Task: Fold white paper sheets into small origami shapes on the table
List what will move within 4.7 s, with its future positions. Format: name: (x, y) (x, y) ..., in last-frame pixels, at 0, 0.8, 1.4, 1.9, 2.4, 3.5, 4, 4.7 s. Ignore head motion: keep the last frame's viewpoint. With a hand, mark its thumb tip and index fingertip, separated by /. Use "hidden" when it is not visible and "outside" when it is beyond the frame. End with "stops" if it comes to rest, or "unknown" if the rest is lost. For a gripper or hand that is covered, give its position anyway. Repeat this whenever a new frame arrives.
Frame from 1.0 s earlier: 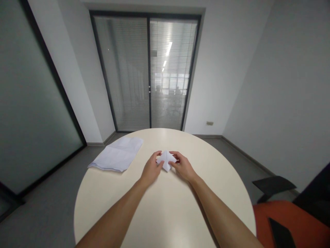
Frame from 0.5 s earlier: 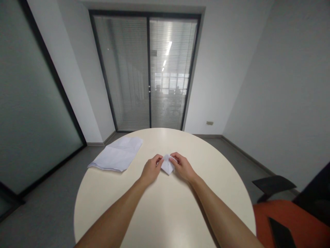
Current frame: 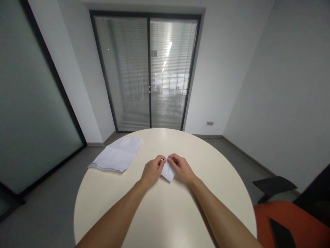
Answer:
white origami paper boat: (168, 171) (169, 169) (166, 168) (167, 167) (165, 165) stops
left hand: (165, 161)/(165, 161) (165, 166)/(167, 159) (163, 168)/(166, 169) (166, 172)/(166, 161) (164, 170)/(162, 158) (161, 160)/(162, 155) (162, 158)/(164, 159) (160, 156)/(162, 157)
right hand: (168, 159)/(166, 161) (171, 159)/(170, 160) (167, 172)/(165, 162) (166, 177)/(166, 161) (169, 169)/(168, 159) (170, 161)/(168, 154) (170, 158)/(167, 155) (173, 155)/(171, 155)

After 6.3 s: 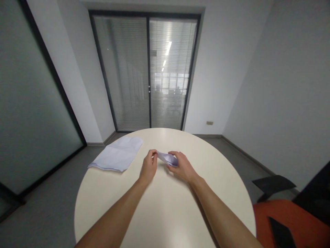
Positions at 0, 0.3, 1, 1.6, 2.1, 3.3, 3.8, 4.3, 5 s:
left hand: (156, 154)/(158, 153) (156, 154)/(156, 152) (163, 157)/(158, 150) (166, 169)/(168, 163) (162, 169)/(163, 161) (164, 166)/(167, 166) (162, 166)/(165, 166) (158, 165)/(161, 163) (158, 166)/(158, 153)
right hand: (169, 167)/(169, 154) (170, 162)/(169, 154) (171, 159)/(169, 153) (171, 163)/(168, 154) (167, 169)/(163, 168) (170, 166)/(165, 165) (173, 167)/(169, 165) (178, 166)/(178, 162) (176, 167)/(177, 162)

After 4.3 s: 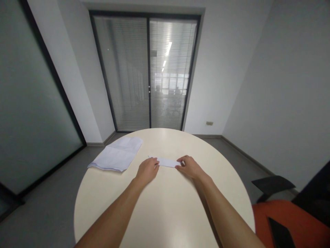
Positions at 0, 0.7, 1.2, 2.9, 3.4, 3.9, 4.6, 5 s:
white origami paper boat: (167, 163) (166, 159) (165, 154) (190, 143) (193, 145) stops
left hand: (158, 165)/(160, 163) (158, 166)/(157, 153) (158, 165)/(157, 151) (159, 166)/(160, 160) unknown
right hand: (177, 166)/(177, 162) (176, 167)/(177, 162) (177, 160)/(175, 159) (201, 149)/(200, 150) (206, 148)/(205, 151) (203, 149)/(203, 151) (179, 159)/(177, 156) (178, 159)/(177, 158)

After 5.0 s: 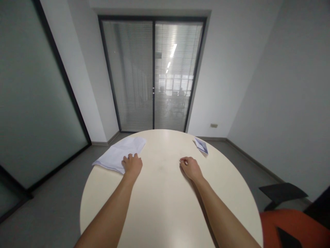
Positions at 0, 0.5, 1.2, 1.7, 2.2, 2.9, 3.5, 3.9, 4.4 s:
creased white paper sheet: (121, 154) (122, 153) (126, 151) (153, 153) (162, 165) (176, 174) (174, 173) stops
left hand: (139, 159)/(136, 157) (134, 157)/(135, 159) (135, 153)/(134, 155) (160, 166)/(162, 168) (163, 170)/(162, 161) (171, 177)/(170, 166) unknown
right hand: (182, 162)/(181, 161) (182, 162)/(181, 161) (182, 162)/(181, 162) (184, 153)/(181, 156) (184, 160)/(184, 160) (168, 167)/(167, 162) (180, 163)/(185, 157) (165, 168)/(166, 161) (181, 162)/(184, 158)

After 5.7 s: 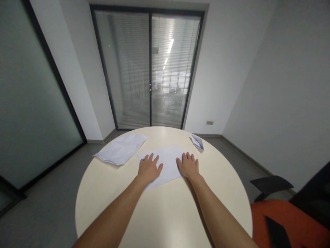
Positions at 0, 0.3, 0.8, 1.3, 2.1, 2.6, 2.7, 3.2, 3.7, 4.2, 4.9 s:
creased white paper sheet: (168, 165) (167, 164) (169, 167) (169, 166) (171, 147) (165, 154) (164, 155) (166, 172) (165, 170) (171, 176) (164, 157)
left hand: (162, 164)/(158, 156) (162, 164)/(157, 158) (164, 168)/(160, 157) (164, 168)/(160, 157) (158, 154)/(156, 148) unknown
right hand: (178, 159)/(184, 154) (176, 160)/(182, 154) (180, 158)/(188, 154) (182, 158)/(189, 149) unknown

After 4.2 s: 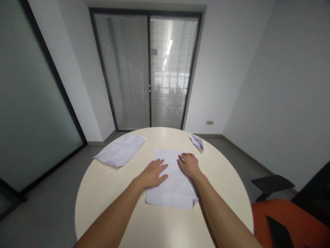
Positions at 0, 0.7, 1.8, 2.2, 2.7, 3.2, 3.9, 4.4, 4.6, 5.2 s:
creased white paper sheet: (171, 177) (164, 158) (164, 154) (165, 152) (166, 153) (167, 156) (168, 155) (169, 158) (170, 159) (170, 162)
left hand: (166, 175)/(168, 165) (163, 169)/(163, 160) (164, 168)/(163, 163) (161, 166)/(161, 161) (155, 156)/(155, 155) (154, 156)/(151, 159) (154, 155)/(152, 153) (156, 159)/(151, 147) (155, 159)/(152, 149) (165, 170)/(165, 160)
right hand: (178, 159)/(178, 157) (171, 166)/(169, 160) (171, 174)/(170, 163) (177, 161)/(177, 161) (181, 155)/(182, 157) (183, 153)/(184, 156) (184, 152)/(183, 152) (184, 153)/(184, 152) (184, 154)/(184, 152) (181, 156)/(182, 151)

